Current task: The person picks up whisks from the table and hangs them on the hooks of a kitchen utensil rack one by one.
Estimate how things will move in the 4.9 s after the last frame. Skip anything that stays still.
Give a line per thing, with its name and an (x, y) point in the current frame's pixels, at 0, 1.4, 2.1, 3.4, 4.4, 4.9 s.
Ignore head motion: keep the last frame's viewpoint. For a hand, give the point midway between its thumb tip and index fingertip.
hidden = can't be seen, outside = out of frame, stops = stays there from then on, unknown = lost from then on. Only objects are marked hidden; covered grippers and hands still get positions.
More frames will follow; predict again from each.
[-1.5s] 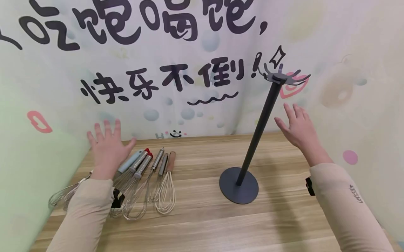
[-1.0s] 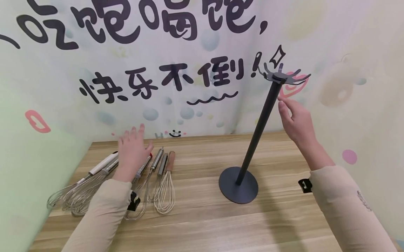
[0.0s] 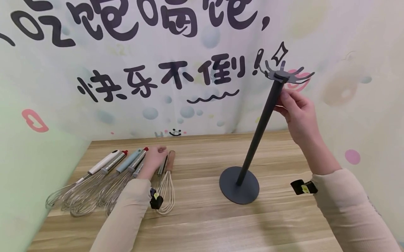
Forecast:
black utensil rack with hooks: (259, 132) (258, 131) (257, 132) (241, 125) stops
wooden-handled whisk: (168, 179) (169, 178) (169, 170) (172, 142) (189, 127) (194, 118)
left hand: (165, 149) (171, 160) (172, 150) (171, 125) (187, 108) (193, 98)
right hand: (277, 91) (271, 96) (268, 96) (251, 88) (248, 87) (247, 87)

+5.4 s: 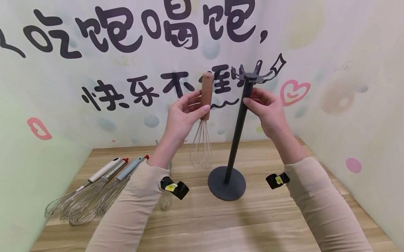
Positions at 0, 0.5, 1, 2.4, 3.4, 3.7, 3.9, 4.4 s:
wooden-handled whisk: (204, 120) (206, 117) (209, 116) (218, 113) stops
left hand: (205, 98) (209, 97) (214, 94) (222, 93) (222, 99) (221, 101) (221, 101) (213, 102)

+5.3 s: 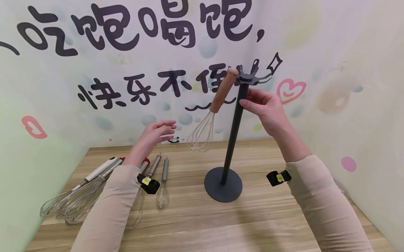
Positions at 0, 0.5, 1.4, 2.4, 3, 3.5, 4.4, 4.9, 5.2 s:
small steel whisk: (164, 181) (164, 181) (164, 181) (166, 180) (166, 175) (164, 172) (160, 159) (158, 147) (158, 140)
left hand: (172, 123) (164, 144) (166, 164) (168, 167) (166, 164) (164, 159) (158, 143) (156, 129) (155, 121)

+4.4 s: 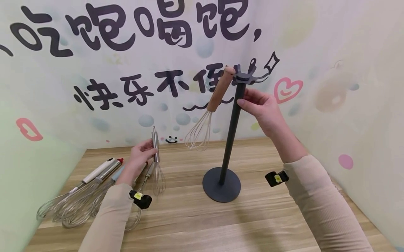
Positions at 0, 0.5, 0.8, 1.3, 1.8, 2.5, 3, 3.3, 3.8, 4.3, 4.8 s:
small steel whisk: (157, 160) (155, 148) (155, 140) (164, 134) (173, 131) (183, 122) (185, 118) (188, 115) (196, 115) (202, 115) (201, 114)
left hand: (155, 144) (153, 129) (152, 122) (162, 116) (172, 112) (183, 103) (188, 98) (190, 95) (200, 95) (206, 95) (207, 95)

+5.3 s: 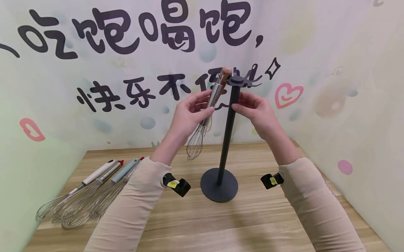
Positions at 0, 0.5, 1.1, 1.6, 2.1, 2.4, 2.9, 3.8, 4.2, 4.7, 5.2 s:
small steel whisk: (206, 116) (208, 118) (211, 122) (217, 120) (216, 120) (219, 118) stops
left hand: (212, 99) (213, 102) (215, 105) (217, 111) (216, 112) (213, 111) (201, 113) (164, 132) (156, 144) (152, 156) (152, 164)

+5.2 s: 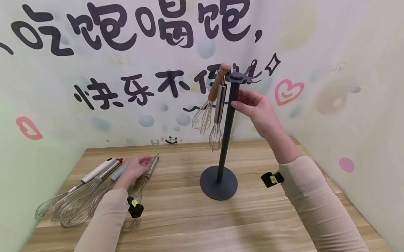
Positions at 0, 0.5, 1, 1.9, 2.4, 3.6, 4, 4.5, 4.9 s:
long steel whisk with hanging loop: (144, 183) (144, 183) (144, 182) (146, 182) (147, 180) (150, 167) (152, 157) (160, 146) (170, 142)
left hand: (151, 162) (150, 167) (150, 168) (152, 169) (153, 168) (156, 149) (155, 139) (164, 127) (172, 122)

